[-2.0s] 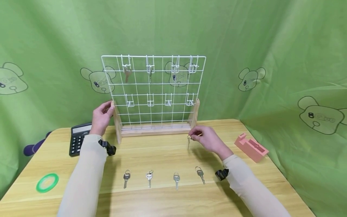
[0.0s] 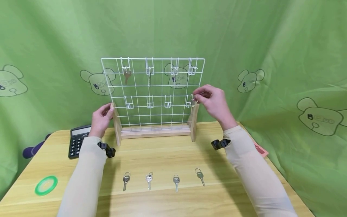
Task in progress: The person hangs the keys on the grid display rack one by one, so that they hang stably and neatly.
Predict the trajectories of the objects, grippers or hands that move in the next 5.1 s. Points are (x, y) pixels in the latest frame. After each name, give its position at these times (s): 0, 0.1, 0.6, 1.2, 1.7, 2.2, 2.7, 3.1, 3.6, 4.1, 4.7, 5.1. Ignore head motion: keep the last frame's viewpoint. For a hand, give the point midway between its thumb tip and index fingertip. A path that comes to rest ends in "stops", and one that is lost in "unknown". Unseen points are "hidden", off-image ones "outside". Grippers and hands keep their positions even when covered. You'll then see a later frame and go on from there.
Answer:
brass key with ring: (194, 104) (194, 101) (194, 93) (195, 83) (196, 78) (195, 78) (193, 76) stops
right hand: (203, 96) (203, 93) (205, 86) (207, 74) (209, 69) (207, 71) (208, 73) (203, 92) (184, 123) (168, 142) (147, 161) (140, 167)

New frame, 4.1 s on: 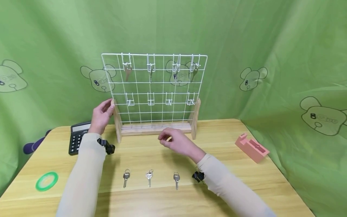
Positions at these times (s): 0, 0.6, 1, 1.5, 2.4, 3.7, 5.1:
dark metal key with ring: (126, 177) (126, 177) (126, 177) (126, 177) (127, 179) (128, 155) (129, 128)
right hand: (168, 141) (147, 159) (140, 165) (135, 170) (138, 171) (136, 150) (138, 124)

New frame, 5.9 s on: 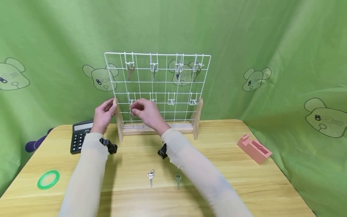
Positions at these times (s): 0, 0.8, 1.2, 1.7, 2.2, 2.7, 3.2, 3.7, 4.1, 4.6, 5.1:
right hand: (141, 110) (142, 106) (145, 108) (151, 123) (157, 145) (163, 160) (162, 166) (162, 169) (162, 170) (161, 170) (162, 167)

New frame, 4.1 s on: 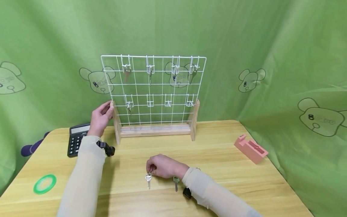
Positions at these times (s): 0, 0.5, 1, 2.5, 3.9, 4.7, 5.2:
shiny silver key with ring: (149, 180) (148, 181) (151, 177) (152, 146) (150, 120) (151, 112) (151, 112)
right hand: (160, 172) (159, 171) (160, 168) (160, 140) (160, 113) (161, 107) (161, 108)

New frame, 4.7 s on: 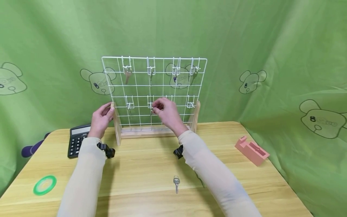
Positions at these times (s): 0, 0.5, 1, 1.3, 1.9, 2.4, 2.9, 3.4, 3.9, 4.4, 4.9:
right hand: (161, 108) (162, 109) (166, 117) (168, 123) (175, 137) (181, 151) (187, 164) (184, 174) (184, 176) stops

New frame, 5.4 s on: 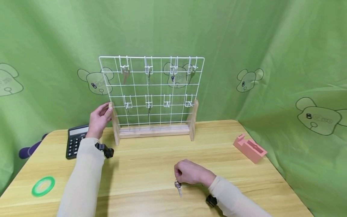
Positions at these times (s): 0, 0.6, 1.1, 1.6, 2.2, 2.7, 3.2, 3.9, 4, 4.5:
dull silver key with ring: (178, 187) (179, 182) (174, 168) (173, 161) (172, 156) (170, 144) (170, 134) (169, 126) (169, 124) (169, 118)
right hand: (187, 176) (186, 173) (183, 164) (182, 157) (181, 148) (179, 139) (180, 128) (179, 119) (179, 118) (179, 112)

